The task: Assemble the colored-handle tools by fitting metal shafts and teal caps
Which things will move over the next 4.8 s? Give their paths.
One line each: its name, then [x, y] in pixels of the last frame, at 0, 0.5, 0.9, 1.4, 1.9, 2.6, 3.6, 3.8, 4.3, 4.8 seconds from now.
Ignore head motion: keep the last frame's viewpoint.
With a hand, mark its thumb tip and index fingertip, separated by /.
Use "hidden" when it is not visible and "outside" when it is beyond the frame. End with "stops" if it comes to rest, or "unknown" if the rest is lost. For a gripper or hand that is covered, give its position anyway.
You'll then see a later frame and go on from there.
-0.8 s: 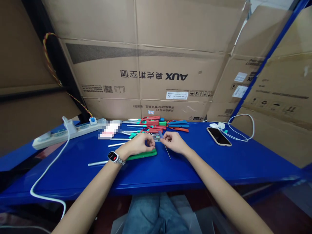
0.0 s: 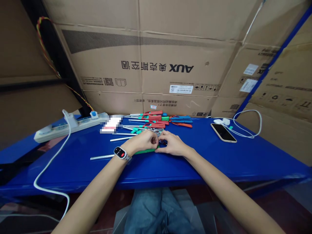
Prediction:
green-handled lighter tool: [145, 151] [145, 149] [143, 149] [141, 149] [152, 127] [149, 126] [150, 124] [150, 125] [145, 117] [150, 116]
left hand: [155, 147]/[156, 148] [143, 138]/[144, 139] [142, 139]/[143, 142] [141, 136]/[144, 137] [128, 114]/[128, 114] [149, 125]/[146, 122] [146, 120]/[144, 124] [140, 117]/[139, 122] [143, 117]/[141, 117] [143, 122]/[143, 124]
right hand: [155, 152]/[157, 145] [156, 152]/[157, 145] [154, 147]/[156, 141] [142, 156]/[144, 146] [152, 130]/[157, 130] [148, 131]/[153, 130] [152, 121]/[151, 123] [151, 118]/[151, 122] [151, 119]/[151, 124] [155, 117]/[153, 119]

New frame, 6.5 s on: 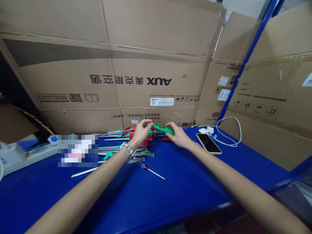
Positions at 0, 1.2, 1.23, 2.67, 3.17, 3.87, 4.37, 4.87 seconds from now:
red-handled lighter tool: hidden [133, 143] [133, 144] [146, 175] [146, 174] [146, 180] [146, 183] [146, 187]
small teal cap: hidden hidden hidden hidden hidden [129, 152] [111, 140] [107, 142]
left hand: [154, 123]/[154, 122] [116, 153]/[119, 153] [116, 153]/[119, 153] [118, 145]/[120, 147] [115, 140]/[119, 139] [126, 149]/[130, 148] [110, 136]/[111, 139] [106, 136]/[102, 145]
right hand: [166, 134]/[164, 126] [135, 148]/[138, 145] [134, 148]/[138, 144] [129, 151]/[127, 156] [130, 151]/[126, 158] [123, 147]/[125, 152] [119, 154]/[124, 166] [118, 159]/[122, 170]

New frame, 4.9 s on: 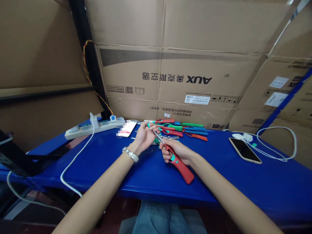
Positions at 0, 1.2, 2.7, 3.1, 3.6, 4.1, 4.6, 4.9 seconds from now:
small clear-handled screwdriver: hidden hidden hidden hidden [172, 146] [170, 133] stops
red-handled lighter tool: [179, 165] [180, 158] [164, 147] [167, 156] [162, 155] [159, 154] stops
left hand: [150, 119]/[149, 125] [151, 127]/[153, 129] [148, 123]/[144, 118] [171, 161]/[167, 155] [168, 160]/[163, 155] [166, 157]/[160, 154] stops
right hand: [160, 138]/[161, 147] [171, 135]/[166, 136] [164, 153]/[162, 148] [176, 151]/[172, 149] [172, 150]/[174, 149] [168, 137]/[172, 131] [168, 136]/[168, 132] [167, 131]/[171, 131]

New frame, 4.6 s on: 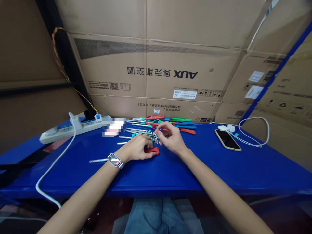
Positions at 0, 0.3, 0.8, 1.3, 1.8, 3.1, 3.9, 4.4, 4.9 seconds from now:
left hand: [156, 153]/[149, 152] [157, 154]/[149, 153] [156, 134]/[157, 130] [165, 128]/[159, 129] [164, 128]/[163, 129] [164, 127]/[162, 126] [162, 128]/[159, 127] stops
right hand: [156, 133]/[156, 129] [154, 128]/[159, 128] [158, 126]/[154, 131] [157, 133]/[160, 130] [156, 135]/[154, 131] [154, 134]/[156, 135] [154, 136]/[156, 130] stops

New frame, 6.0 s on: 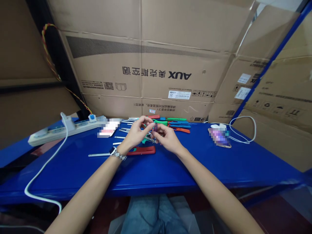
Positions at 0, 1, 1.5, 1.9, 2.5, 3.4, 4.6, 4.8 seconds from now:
small clear-handled screwdriver: [155, 133] [164, 145] hidden hidden hidden [166, 149] stops
red-handled lighter tool: [141, 151] [144, 152] [141, 151] [140, 152] [139, 148] [151, 130] [142, 133] [139, 126]
left hand: [154, 125]/[152, 125] [151, 148]/[152, 150] [145, 143]/[146, 144] [138, 143]/[140, 145] [138, 126]/[140, 128] [146, 122]/[145, 123] [138, 119]/[140, 121] [137, 122]/[137, 123]
right hand: [151, 132]/[153, 132] [156, 145]/[157, 141] [153, 154]/[153, 148] [153, 155]/[153, 148] [142, 151]/[145, 146] [149, 132]/[152, 134] [150, 124]/[152, 131] [149, 126]/[152, 131]

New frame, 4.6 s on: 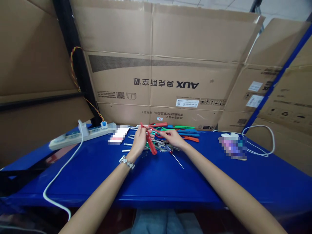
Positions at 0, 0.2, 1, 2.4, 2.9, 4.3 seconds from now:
red-handled lighter tool: [151, 141] [148, 133] [156, 129] [173, 136] [185, 130] [187, 128]
left hand: [147, 126]/[149, 128] [146, 129]/[146, 130] [153, 136]/[150, 139] [170, 121]/[170, 124] [179, 123]/[180, 121] [150, 142]/[152, 142]
right hand: [159, 132]/[160, 138] [158, 134]/[160, 139] [160, 129]/[161, 136] [171, 142]/[172, 136] [187, 133]/[186, 129] [160, 134]/[160, 132]

